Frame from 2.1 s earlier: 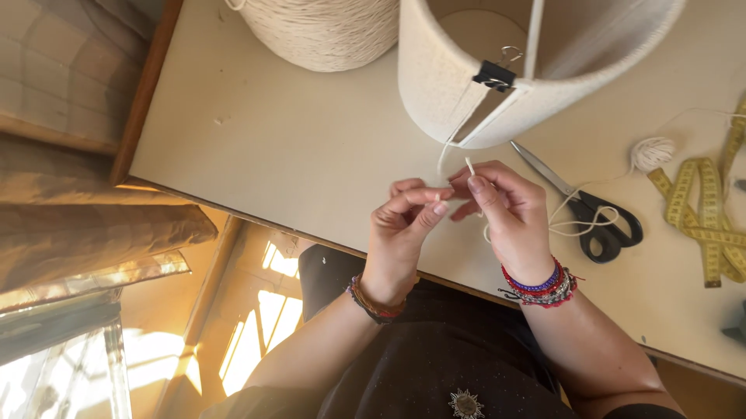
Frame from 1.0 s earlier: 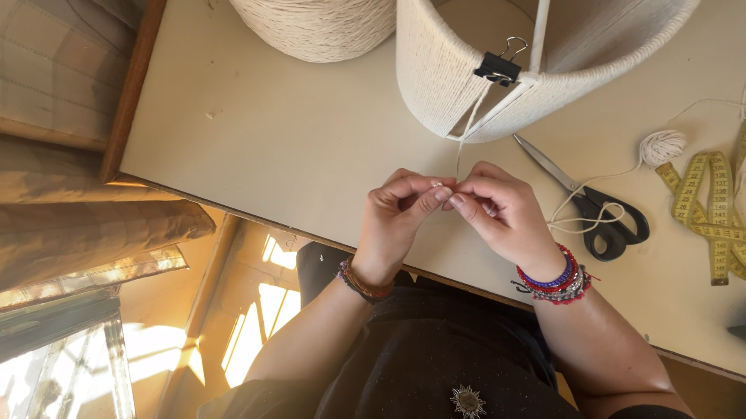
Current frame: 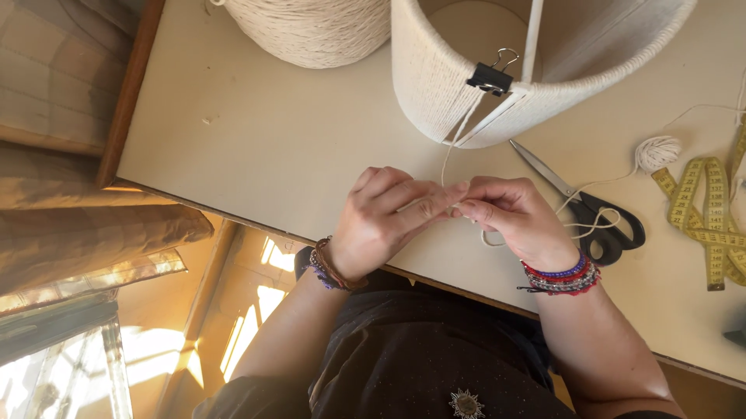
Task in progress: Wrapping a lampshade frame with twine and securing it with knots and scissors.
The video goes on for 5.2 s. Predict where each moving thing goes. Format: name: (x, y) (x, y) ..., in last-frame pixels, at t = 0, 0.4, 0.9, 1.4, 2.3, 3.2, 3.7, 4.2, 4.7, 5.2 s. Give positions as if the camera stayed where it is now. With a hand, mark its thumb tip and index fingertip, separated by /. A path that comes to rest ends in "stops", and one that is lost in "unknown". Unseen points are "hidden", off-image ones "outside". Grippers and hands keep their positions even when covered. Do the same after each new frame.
loose white twine strand: (450, 204) (449, 204) (447, 194) (462, 185) (450, 198) (454, 197) (453, 202) (453, 202) (451, 207) (458, 203)
left hand: (448, 208)/(460, 188) (435, 202)/(437, 196) (415, 180)/(410, 182) (445, 213)/(445, 211) (444, 204)/(447, 191) (458, 211)/(447, 207) (451, 208)/(444, 207) (446, 197)/(440, 201) (444, 197)/(442, 200) (454, 209)/(454, 202)
right hand: (458, 205)/(455, 215) (458, 208)/(452, 215) (462, 204)/(452, 206) (463, 188)/(457, 177) (457, 199)/(453, 205) (456, 199)/(455, 203) (451, 201)/(452, 186) (455, 197)/(447, 200) (457, 206)/(450, 208) (459, 197)/(452, 198)

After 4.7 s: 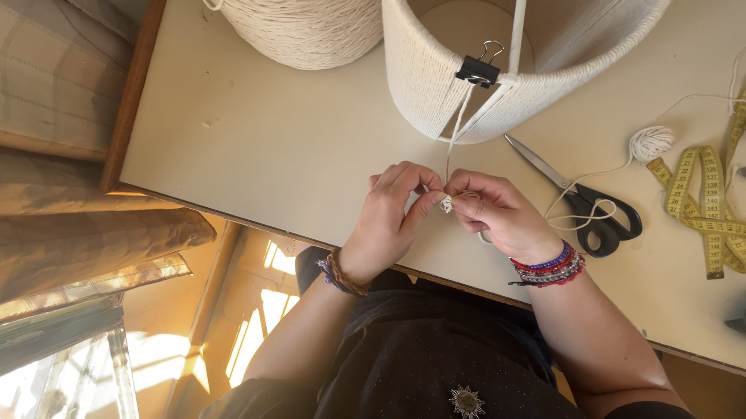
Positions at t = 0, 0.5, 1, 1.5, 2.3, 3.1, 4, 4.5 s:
loose white twine strand: (446, 203) (453, 197) (449, 196) (450, 188) (442, 191) (440, 193) (443, 197) (445, 197)
left hand: (439, 192)/(437, 196) (449, 203)/(449, 196) (452, 200)/(440, 193) (449, 196)/(443, 189) (427, 189)/(428, 187) (430, 191)/(431, 189) (435, 194)/(437, 190) (439, 196)/(442, 192)
right hand: (453, 201)/(446, 204) (455, 192)/(448, 194) (452, 194)/(450, 197) (454, 190)/(452, 192) (453, 198)/(448, 192) (443, 194)/(441, 187) (448, 198)/(443, 195) (448, 199)/(445, 195)

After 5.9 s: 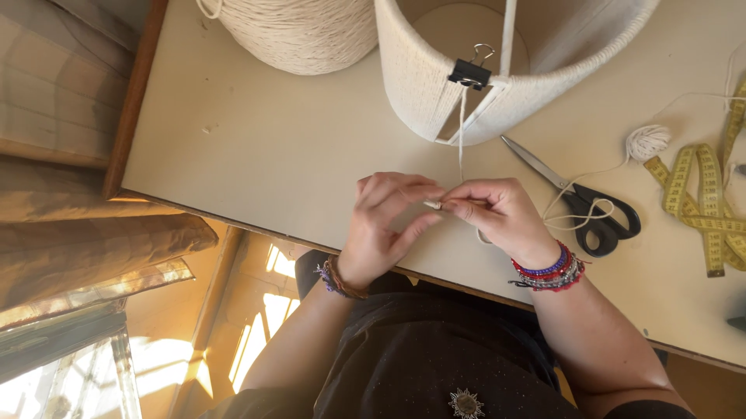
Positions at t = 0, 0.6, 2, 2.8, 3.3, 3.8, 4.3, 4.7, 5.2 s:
loose white twine strand: (437, 205) (435, 206) (425, 214) (496, 204) (490, 206) (474, 206) (473, 204) (465, 203) (469, 199)
left hand: (440, 213)/(441, 195) (424, 199)/(428, 200) (430, 237)/(427, 204) (496, 250)/(493, 208) (448, 203)/(441, 204) (395, 192)/(387, 221) (463, 201)/(435, 213) (465, 176)/(416, 200) (435, 166)/(416, 200)
right hand: (444, 205)/(438, 211) (439, 207)/(437, 214) (436, 210)/(439, 215) (510, 196)/(496, 190) (515, 194)/(504, 193) (500, 203)/(512, 223) (538, 182)/(541, 213) (521, 174)/(530, 202) (515, 177)/(532, 204)

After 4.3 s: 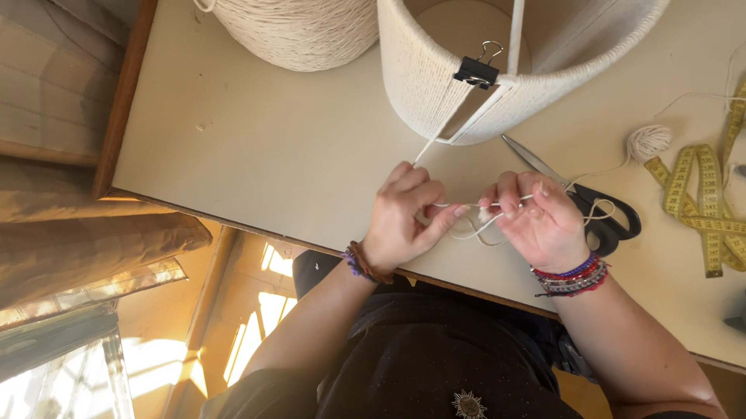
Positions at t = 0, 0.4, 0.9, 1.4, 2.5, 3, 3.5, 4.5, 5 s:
black-handled scissors: (572, 192) (572, 192) (572, 192) (572, 192) (572, 192) (572, 192) (572, 192) (611, 231) (620, 254)
loose white twine strand: (472, 206) (464, 205) (467, 201) (479, 196) (476, 203) (472, 196) (474, 188) (500, 226) (453, 210)
left hand: (462, 204)/(433, 216) (464, 178)/(414, 202) (434, 167)/(414, 202) (449, 188)/(424, 196) (467, 218)/(449, 225) (459, 214)/(434, 209) (465, 204)/(428, 202) (477, 218)/(471, 232) (434, 203)/(438, 221)
right hand: (537, 184)/(540, 215) (520, 176)/(529, 204) (514, 179)/(531, 206) (538, 171)/(539, 203) (522, 187)/(535, 210) (525, 176)/(541, 207) (520, 180)/(525, 210) (624, 284)/(651, 232) (660, 304)/(658, 241)

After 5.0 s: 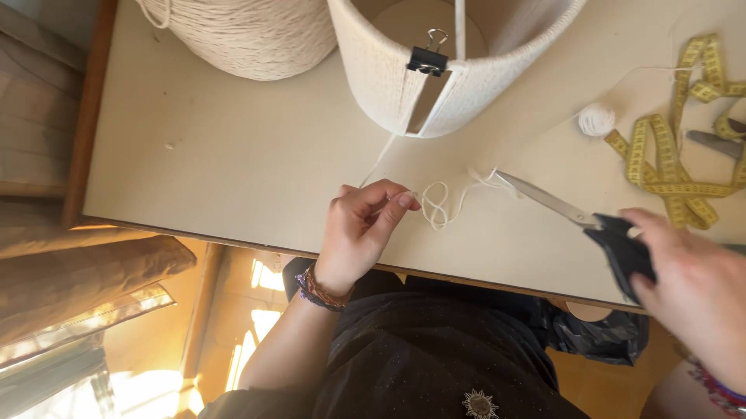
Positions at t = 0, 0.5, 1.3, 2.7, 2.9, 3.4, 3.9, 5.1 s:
black-handled scissors: (596, 227) (619, 235) (434, 226) (416, 223) (409, 221) (375, 214) (478, 200) (550, 165)
loose white twine strand: (428, 200) (411, 202) (382, 200) (377, 196) (371, 197) (339, 204) (387, 193) (430, 199)
left hand: (408, 195)/(415, 213) (390, 200)/(400, 208) (352, 218)/(366, 233) (353, 212)/(363, 231) (348, 213)/(357, 232) (301, 215)/(315, 236) (353, 217)/(364, 211) (389, 192)/(405, 211)
right hand: (638, 270)/(629, 210) (600, 287)/(633, 224) (471, 285)/(417, 235) (433, 272)/(407, 231) (428, 270)/(403, 230) (400, 265)/(371, 224) (490, 252)/(474, 207) (459, 187)/(461, 205)

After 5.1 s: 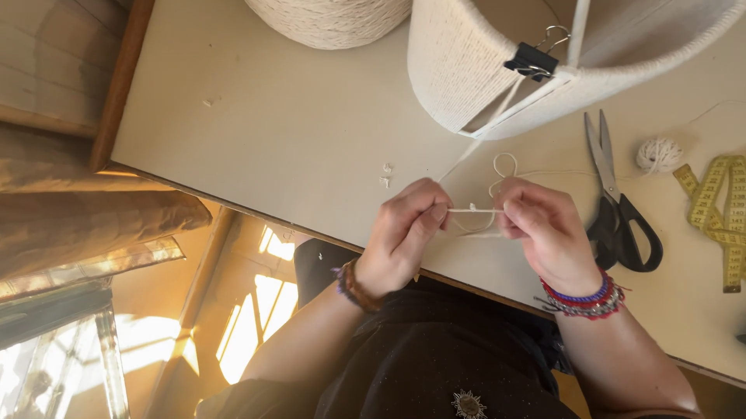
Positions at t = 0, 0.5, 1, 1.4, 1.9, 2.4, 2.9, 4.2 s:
black-handled scissors: (614, 201) (614, 201) (614, 201) (614, 201) (606, 198) (616, 210) (678, 202) (692, 219)
loose white twine strand: (471, 209) (479, 210) (478, 211) (475, 203) (493, 189) (498, 171) (443, 165) (448, 171)
small white twine ball: (659, 155) (659, 155) (659, 155) (659, 155) (659, 155) (659, 155) (659, 155) (503, 242)
left hand: (439, 200)/(450, 223) (465, 179)/(433, 216) (461, 181)/(433, 213) (386, 160)/(408, 143) (366, 174)/(299, 130) (534, 257)/(565, 211) (464, 225)/(469, 188) (495, 238)/(502, 221)
right hand: (508, 205)/(506, 223) (488, 201)/(536, 223) (490, 203)/(537, 222) (486, 198)/(511, 230) (577, 226)/(620, 189) (603, 222)/(646, 192) (671, 206)/(710, 171) (519, 262)/(529, 240)

